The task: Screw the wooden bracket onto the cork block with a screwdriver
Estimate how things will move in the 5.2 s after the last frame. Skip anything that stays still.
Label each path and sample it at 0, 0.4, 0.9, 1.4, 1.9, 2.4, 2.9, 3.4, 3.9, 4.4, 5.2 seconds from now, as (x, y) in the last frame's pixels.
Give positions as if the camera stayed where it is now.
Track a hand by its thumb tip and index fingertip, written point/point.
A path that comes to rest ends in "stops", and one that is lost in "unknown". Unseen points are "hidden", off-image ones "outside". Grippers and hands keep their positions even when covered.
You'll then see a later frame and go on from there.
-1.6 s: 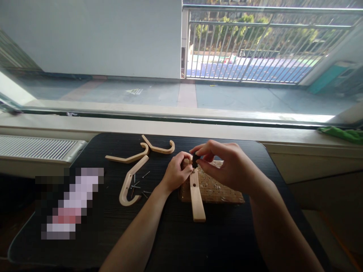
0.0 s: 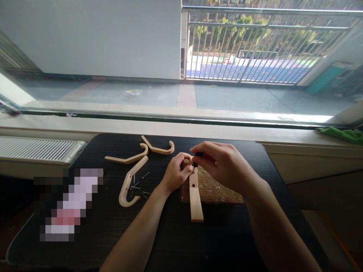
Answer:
right hand: (194, 158)/(192, 157) (198, 162)/(188, 156) (201, 159)/(187, 153) (201, 159)/(189, 154) (200, 161)/(189, 155) (197, 162)/(190, 156) (197, 162)/(193, 157) (197, 161)/(194, 157) (196, 160)/(194, 156) (195, 160)/(198, 156) (192, 159)/(200, 157)

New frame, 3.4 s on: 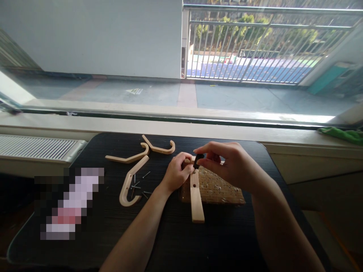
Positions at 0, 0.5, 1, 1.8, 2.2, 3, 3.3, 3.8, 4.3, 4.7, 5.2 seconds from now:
right hand: (198, 161)/(195, 157) (197, 160)/(196, 156) (196, 160)/(199, 156) (193, 159)/(202, 157) (194, 158)/(205, 159) (198, 160)/(184, 148) (202, 158)/(188, 147) (201, 159)/(187, 148) stops

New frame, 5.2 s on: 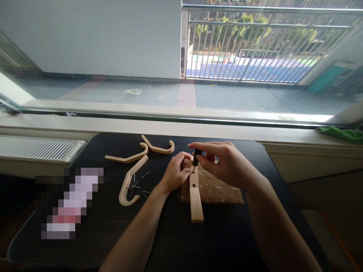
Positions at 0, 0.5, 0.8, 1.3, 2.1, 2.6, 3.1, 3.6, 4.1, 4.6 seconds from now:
left hand: (188, 169)/(191, 163) (187, 169)/(191, 163) (189, 167)/(191, 164) (190, 167)/(192, 163) (189, 167)/(193, 164) (189, 167)/(192, 164) (188, 164)/(191, 161) (187, 156)/(189, 160) (188, 158)/(190, 160) (186, 159)/(191, 162)
right hand: (199, 157)/(188, 149) (199, 158)/(188, 149) (199, 158)/(188, 149) (199, 157)/(187, 148) (199, 158)/(187, 148) (198, 158)/(188, 150) (195, 157)/(193, 154) (194, 160)/(193, 156) (193, 160)/(200, 161) (192, 160)/(184, 153)

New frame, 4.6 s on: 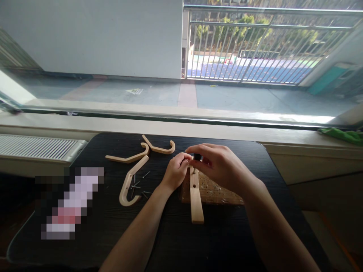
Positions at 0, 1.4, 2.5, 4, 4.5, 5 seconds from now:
right hand: (193, 161)/(185, 154) (201, 161)/(190, 157) (198, 163)/(193, 161) (199, 162)/(186, 153) (202, 160)/(191, 157) (199, 162)/(195, 160)

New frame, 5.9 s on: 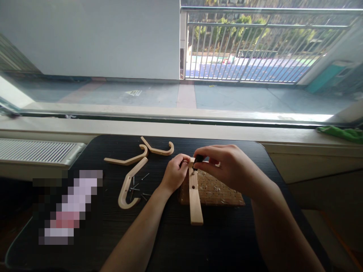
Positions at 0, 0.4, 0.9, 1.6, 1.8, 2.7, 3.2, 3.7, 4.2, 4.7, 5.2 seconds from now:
right hand: (194, 165)/(194, 163) (193, 165)/(196, 162) (194, 164)/(197, 161) (192, 163)/(200, 163) (191, 164)/(201, 163) (190, 161)/(187, 154) (204, 160)/(186, 148) (201, 159)/(188, 153) (200, 160)/(190, 156) (198, 162)/(191, 158) (195, 164)/(193, 161)

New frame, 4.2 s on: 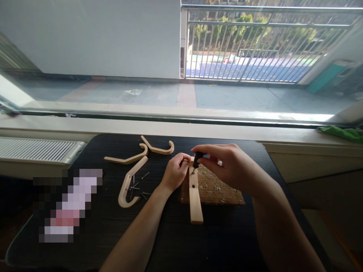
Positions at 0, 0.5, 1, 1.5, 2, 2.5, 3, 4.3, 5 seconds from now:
right hand: (200, 159)/(190, 155) (198, 161)/(191, 157) (195, 163)/(193, 161) (194, 165)/(196, 161) (194, 162)/(197, 156) (193, 161)/(195, 156) (198, 159)/(185, 148) (200, 160)/(187, 153) (198, 161)/(189, 157)

